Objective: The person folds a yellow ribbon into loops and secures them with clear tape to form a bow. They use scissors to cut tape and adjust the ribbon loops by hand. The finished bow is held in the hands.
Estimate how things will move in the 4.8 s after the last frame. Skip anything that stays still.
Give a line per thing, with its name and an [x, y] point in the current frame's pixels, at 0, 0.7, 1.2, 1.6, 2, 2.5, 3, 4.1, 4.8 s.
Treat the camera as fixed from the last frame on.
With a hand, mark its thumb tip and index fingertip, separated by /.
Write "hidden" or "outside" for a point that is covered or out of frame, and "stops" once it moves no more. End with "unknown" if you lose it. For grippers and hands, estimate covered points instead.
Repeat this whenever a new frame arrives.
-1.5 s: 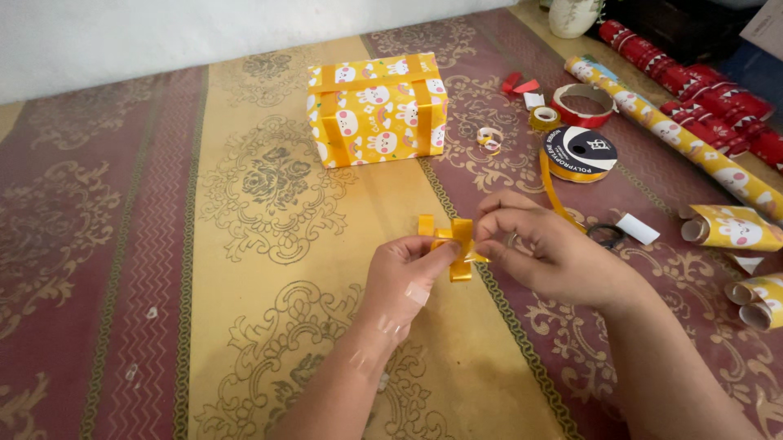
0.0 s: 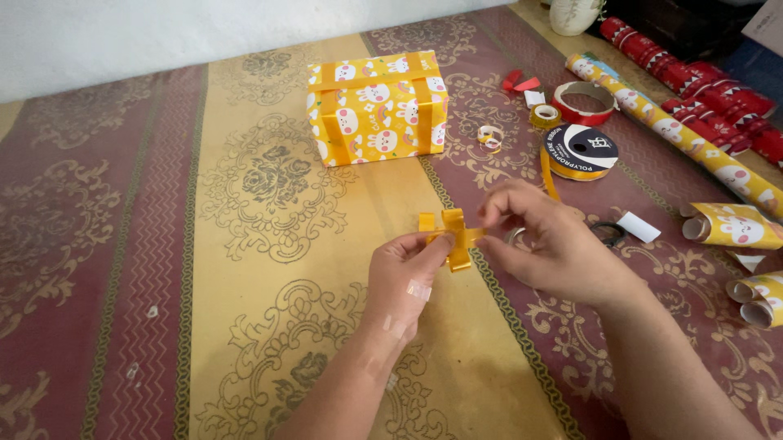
right hand: [486, 245]/[493, 229] [478, 231]/[502, 192] [496, 245]/[494, 243] [484, 255]/[482, 247] [480, 253]/[478, 247] [479, 260]/[476, 245] [478, 268]/[474, 240] [475, 267]/[468, 214] [476, 228]/[471, 233]

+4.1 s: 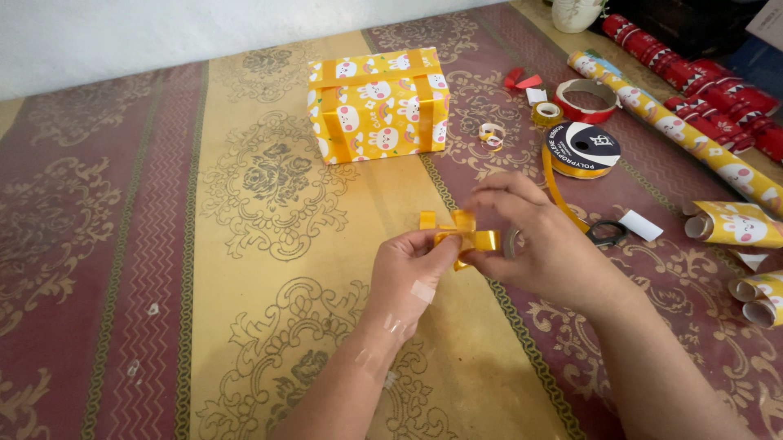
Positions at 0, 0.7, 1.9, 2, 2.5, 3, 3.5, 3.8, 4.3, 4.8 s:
yellow crossed ribbon bow: [465, 240] [472, 238] [466, 221] [465, 217] [458, 222] [418, 206] [408, 202] [397, 202] [433, 220] [441, 224]
clear tape piece: [422, 291] [422, 291] [422, 291] [422, 291] [422, 291] [422, 291] [393, 271] [397, 273] [465, 226] [466, 223]
left hand: [455, 240]/[460, 241] [460, 241]/[469, 239] [456, 238]/[453, 227] [445, 227]/[441, 216] [445, 226]/[443, 216] [405, 214]/[404, 209] [398, 210]/[395, 206] [389, 208]/[384, 205] [420, 222]/[419, 217] [429, 225]/[429, 219]
right hand: [477, 264]/[470, 210] [478, 225]/[473, 230] [484, 206]/[481, 214] [486, 210]/[482, 214] [479, 220]/[469, 223] [446, 264]/[440, 276] [421, 263]/[420, 272] [422, 275]/[419, 277] [489, 228]/[491, 225] [487, 220]/[483, 229]

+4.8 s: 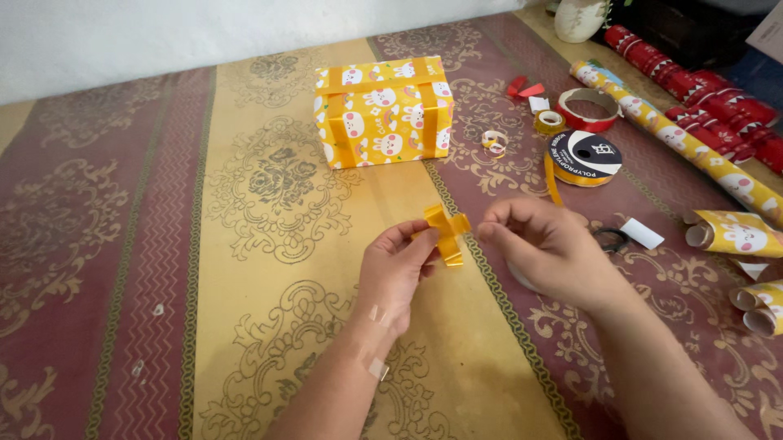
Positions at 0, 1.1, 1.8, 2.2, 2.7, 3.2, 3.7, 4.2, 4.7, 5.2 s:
yellow crossed ribbon bow: [444, 231] [459, 228] [459, 255] [462, 259] [463, 260] [462, 259] [461, 253] [461, 254] [465, 250] [463, 246]
left hand: [433, 233]/[433, 227] [443, 228]/[448, 219] [451, 242]/[457, 247] [457, 244]/[462, 254] [458, 242]/[464, 255] [459, 242]/[464, 255] [467, 262]/[470, 247] [463, 265]/[466, 246] [466, 262]/[465, 240] [465, 252]/[461, 234]
right hand: [489, 228]/[486, 237] [484, 217]/[495, 195] [481, 255]/[480, 251] [481, 258]/[473, 248] [483, 257]/[475, 249] [478, 262]/[479, 249] [477, 261]/[480, 247] [474, 259]/[480, 241] [474, 258]/[479, 231] [479, 243]/[471, 241]

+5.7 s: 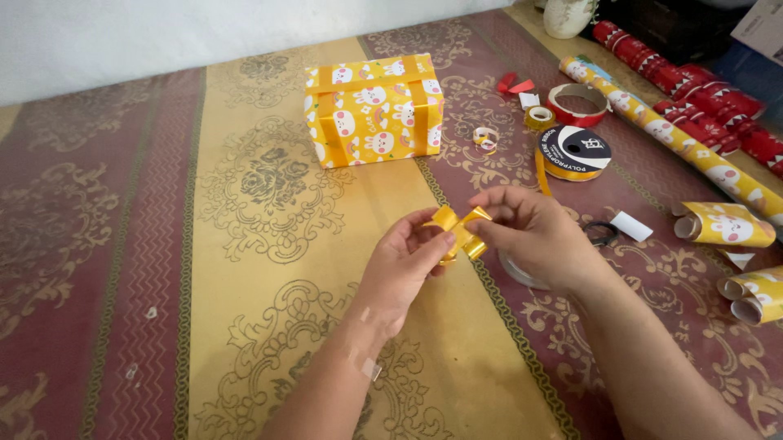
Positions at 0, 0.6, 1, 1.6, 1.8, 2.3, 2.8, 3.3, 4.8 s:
yellow crossed ribbon bow: [460, 230] [455, 196] [452, 206] stops
yellow ribbon loop: [424, 223] [424, 223] [424, 223] [406, 227] [409, 226] [419, 216] [389, 199] [383, 199] [407, 198]
yellow ribbon loop: hidden [442, 243] [442, 243] [433, 242] [436, 229] [439, 235] [406, 229] hidden [460, 206]
left hand: [448, 239]/[443, 221] [392, 216]/[394, 214] [394, 220]/[397, 217] [397, 222]/[400, 218] [405, 226]/[410, 221] [429, 227]/[435, 227] [384, 206]/[392, 205] [378, 204]/[377, 195] [398, 205]/[410, 209]
right hand: [476, 226]/[471, 211] [478, 208]/[481, 193] [488, 220]/[490, 211] [439, 263]/[462, 259] [449, 254]/[464, 247] [459, 235]/[442, 246] [451, 234]/[445, 231] [419, 278]/[409, 261] [479, 205]/[475, 197]

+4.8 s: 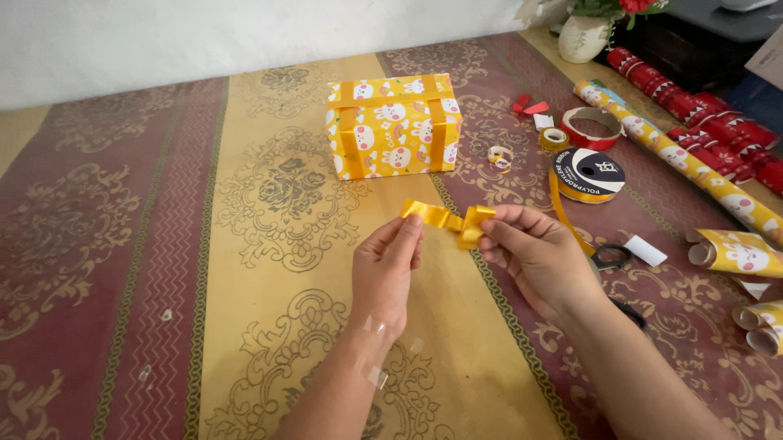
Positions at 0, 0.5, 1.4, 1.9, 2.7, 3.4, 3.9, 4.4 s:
yellow ribbon loop: [425, 214] [431, 224] [448, 222] [448, 222] [446, 228] stops
yellow ribbon loop: [475, 224] [478, 227] [480, 228] [478, 231] [497, 214] [464, 228] [472, 230] [463, 233]
left hand: [415, 221]/[426, 225] [421, 227]/[425, 218] [433, 225]/[444, 239] [441, 231]/[450, 231] [441, 232]/[446, 230] [452, 240]/[463, 235] [445, 235]/[450, 233] [449, 239]/[454, 238]
right hand: [493, 223]/[490, 216] [499, 222]/[498, 204] [499, 226]/[500, 203] [496, 225]/[497, 206] [518, 217]/[514, 205] [477, 252]/[480, 234] [481, 242]/[485, 220] [481, 240]/[485, 210]

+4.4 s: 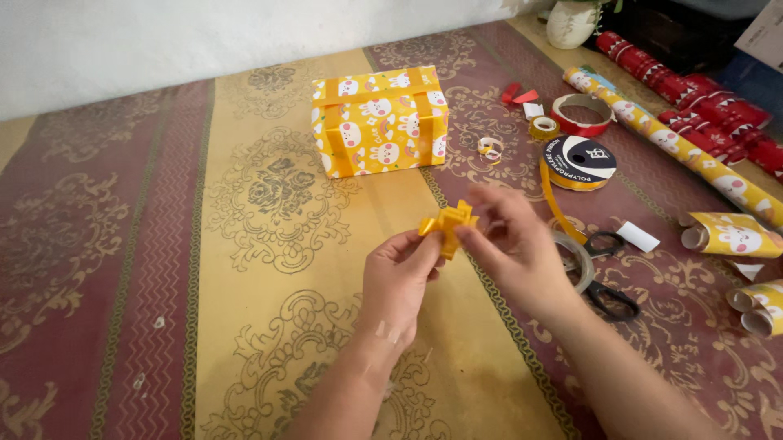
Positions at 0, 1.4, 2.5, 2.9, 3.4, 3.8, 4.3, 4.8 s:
yellow ribbon loop: [432, 226] [436, 224] [445, 235] [447, 237] [437, 241] [435, 242] stops
yellow ribbon loop: [450, 230] [456, 229] [461, 238] [458, 242] [452, 242] [450, 242] [453, 247] [448, 243]
right hand: [468, 236]/[470, 205] [468, 230]/[473, 210] [473, 228]/[465, 219] [469, 236]/[461, 228] [470, 243]/[461, 226] [469, 243]/[461, 228] [471, 248]/[466, 237] [474, 244]/[459, 229]

